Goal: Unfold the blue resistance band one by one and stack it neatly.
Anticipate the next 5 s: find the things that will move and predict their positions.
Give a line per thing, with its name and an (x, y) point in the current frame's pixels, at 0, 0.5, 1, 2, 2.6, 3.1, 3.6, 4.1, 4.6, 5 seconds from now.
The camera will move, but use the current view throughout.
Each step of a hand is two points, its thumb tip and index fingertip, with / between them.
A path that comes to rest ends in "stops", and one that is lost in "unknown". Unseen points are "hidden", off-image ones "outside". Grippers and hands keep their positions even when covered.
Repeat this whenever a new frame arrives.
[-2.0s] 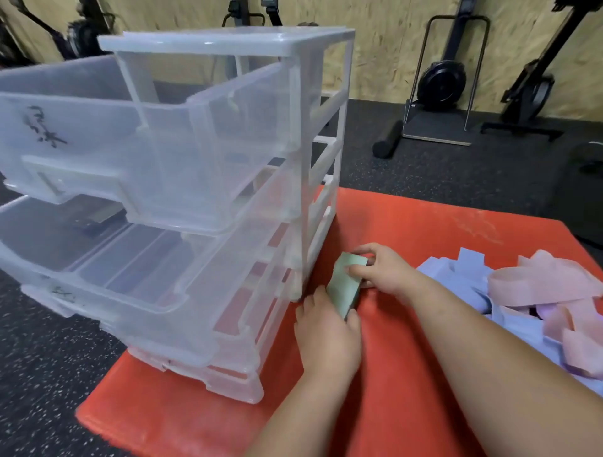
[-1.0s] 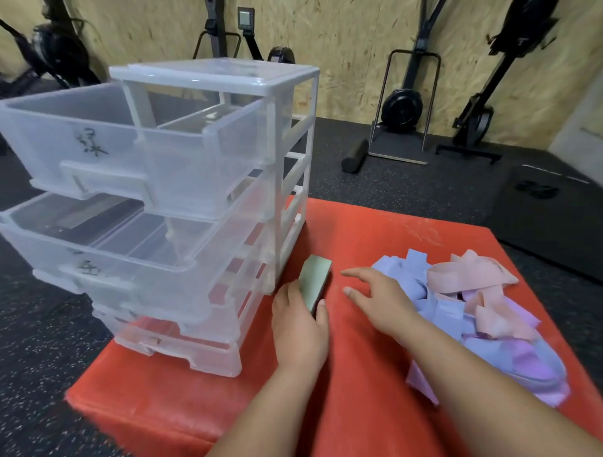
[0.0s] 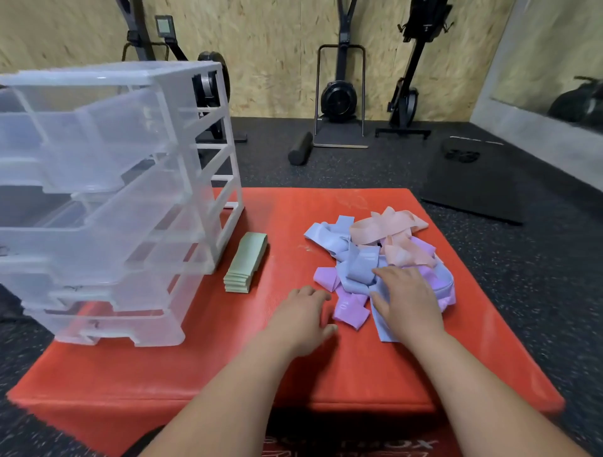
blue resistance band: (359, 266) (354, 269) (349, 268) (342, 348) (346, 376) stops
blue resistance band: (383, 318) (383, 318) (383, 318) (383, 318) (383, 318) (383, 318) (387, 293) (386, 297) (367, 294) (357, 297)
left hand: (335, 326)/(328, 294) (329, 301)/(325, 278) (340, 274)/(341, 264) (295, 337)/(290, 337) (273, 356)/(274, 351) (282, 343)/(283, 328) (323, 313)/(324, 308) (365, 293)/(366, 271) (349, 286)/(349, 282) (336, 273)/(338, 278)
right hand: (375, 297)/(377, 278) (373, 263)/(374, 266) (367, 263)/(365, 257) (388, 351)/(393, 338) (424, 379)/(419, 363) (415, 352)/(413, 338) (399, 286)/(396, 300) (399, 277)/(399, 300) (373, 300)/(378, 310) (365, 320)/(377, 315)

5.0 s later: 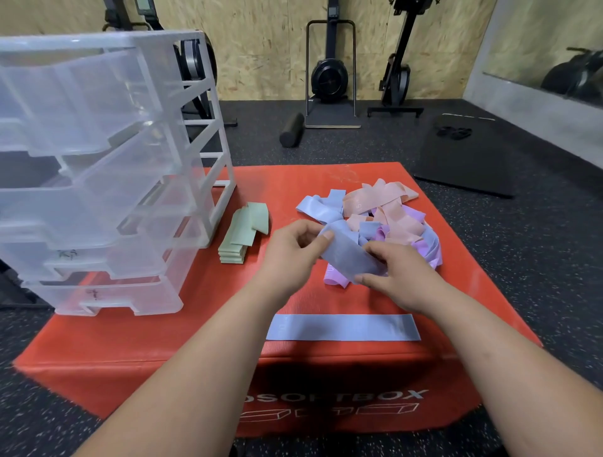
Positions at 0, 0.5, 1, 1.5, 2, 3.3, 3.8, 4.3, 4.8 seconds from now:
blue resistance band: (347, 253) (345, 259) (348, 292) (340, 322) (339, 326) (343, 330) stops
blue resistance band: (428, 241) (428, 241) (428, 241) (428, 241) (428, 241) (399, 257) (376, 213) (352, 246) (350, 253)
left hand: (327, 233)/(329, 239) (280, 236)/(279, 247) (268, 280)/(260, 287) (259, 309)/(252, 316) (263, 311)/(258, 303) (322, 301)/(326, 281) (335, 260)/(333, 241) (332, 234)/(333, 236) (344, 255)/(342, 254)
right hand: (356, 279)/(367, 273) (402, 274)/(405, 269) (406, 287)/(414, 281) (407, 317)/(410, 311) (405, 321)/(415, 310) (402, 264)/(397, 246) (380, 215)/(379, 211) (352, 238)/(348, 227) (357, 224)/(353, 220)

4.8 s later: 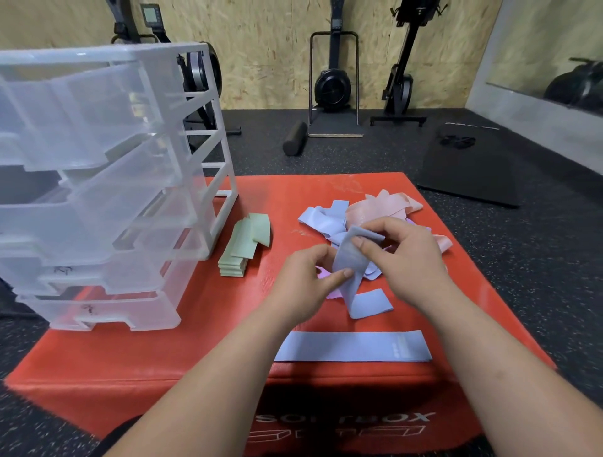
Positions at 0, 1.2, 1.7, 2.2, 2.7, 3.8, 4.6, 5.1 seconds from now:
blue resistance band: (353, 273) (343, 335) (342, 344) stops
blue resistance band: (352, 262) (352, 262) (352, 262) (352, 262) (352, 262) (352, 262) (354, 270) (338, 256)
left hand: (347, 271)/(345, 270) (264, 324)/(266, 317) (271, 335)/(272, 319) (273, 363)/(283, 326) (299, 322)/(298, 295) (313, 286)/(314, 272) (315, 272)/(317, 259) (326, 238)/(335, 249)
right hand: (360, 240)/(357, 236) (422, 328)/(440, 332) (417, 352)/(424, 329) (420, 371)/(403, 332) (375, 276)/(376, 263) (391, 300)/(386, 286) (347, 257)/(350, 254) (339, 262)/(343, 241)

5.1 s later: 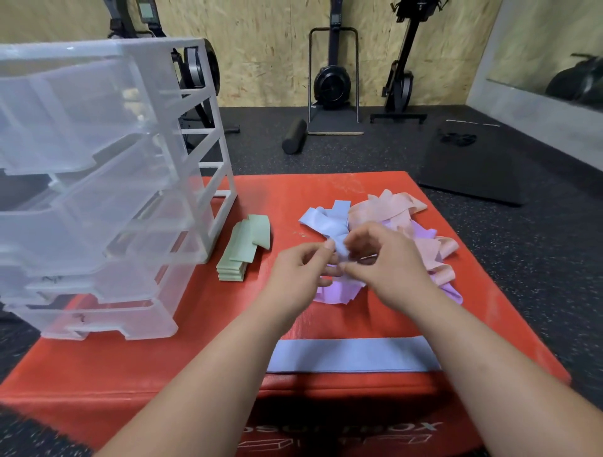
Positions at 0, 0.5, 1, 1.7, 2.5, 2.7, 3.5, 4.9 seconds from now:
blue resistance band: (343, 264) (320, 263) (310, 257) (346, 300) (348, 353) stops
blue resistance band: (323, 221) (323, 221) (323, 221) (323, 221) (323, 221) (323, 221) (323, 221) (366, 224)
left hand: (330, 243)/(339, 254) (302, 255)/(304, 252) (277, 241)/(278, 240) (266, 287)/(265, 276) (259, 339)/(264, 330) (257, 340)/(265, 334) (277, 376)/(288, 326) (307, 269)/(311, 252)
right hand: (343, 268)/(348, 247) (338, 256)/(333, 231) (340, 274)/(346, 271) (412, 297)/(408, 275) (434, 340)/(424, 323) (431, 352)/(420, 331) (425, 381)/(408, 341) (388, 211)/(388, 194)

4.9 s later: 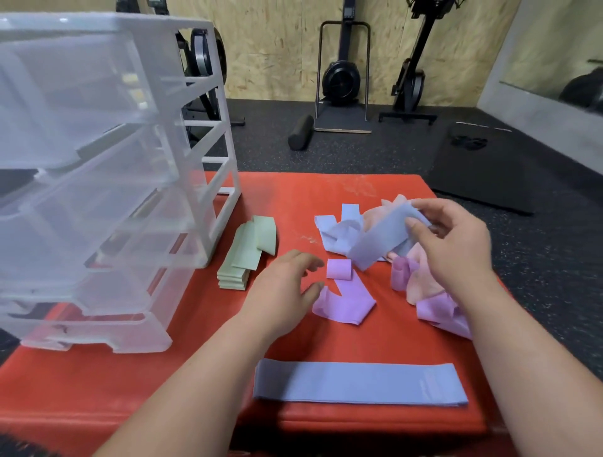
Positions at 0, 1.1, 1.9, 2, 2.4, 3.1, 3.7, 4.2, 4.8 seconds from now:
blue resistance band: (384, 236) (365, 258) (364, 268) (362, 273) (368, 268) (381, 318) (362, 376) (356, 383) (359, 386)
left hand: (318, 282)/(322, 264) (333, 257)/(325, 243) (349, 270)/(352, 272) (352, 267)/(354, 261) (346, 289)/(337, 294) (303, 311)/(295, 306) (275, 356)/(264, 350) (270, 362)/(272, 352) (274, 403)/(289, 352)
right hand: (411, 223)/(413, 204) (377, 250)/(376, 242) (384, 241)/(381, 223) (384, 240)/(382, 225) (405, 213)/(407, 201) (472, 303)/(477, 292) (456, 368)/(458, 353) (443, 381)/(447, 366) (452, 416)/(434, 372)

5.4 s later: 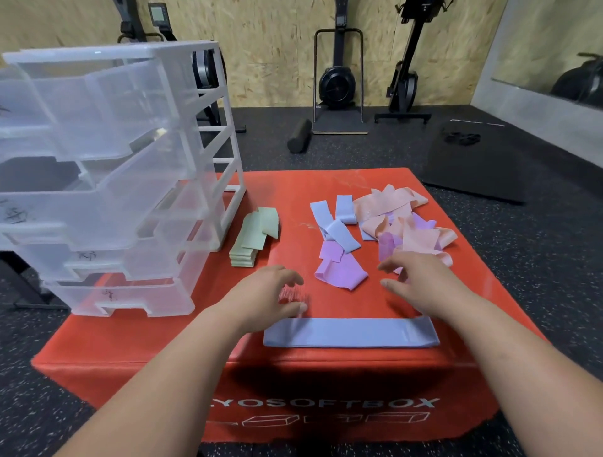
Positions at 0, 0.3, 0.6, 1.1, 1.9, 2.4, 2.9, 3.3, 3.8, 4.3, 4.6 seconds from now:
blue resistance band: (334, 228) (334, 228) (334, 228) (329, 225) (357, 228) (360, 240) (365, 235) (379, 251) (362, 298) (351, 334) (352, 335)
left hand: (307, 304)/(303, 280) (310, 280)/(307, 263) (314, 273)/(312, 260) (316, 276)/(315, 263) (322, 243)/(323, 232) (356, 239)/(358, 236) (348, 264)/(339, 260) (318, 269)/(307, 268) (283, 288)/(280, 287) (270, 309)/(277, 305) (271, 315)/(276, 305)
right hand: (382, 283)/(378, 268) (354, 257)/(350, 241) (352, 254)/(348, 244) (355, 249)/(351, 247) (387, 204)/(375, 205) (377, 213)/(362, 210) (386, 218)/(381, 211) (448, 232)/(449, 228) (441, 290)/(445, 293) (422, 323)/(430, 318) (423, 331)/(431, 318)

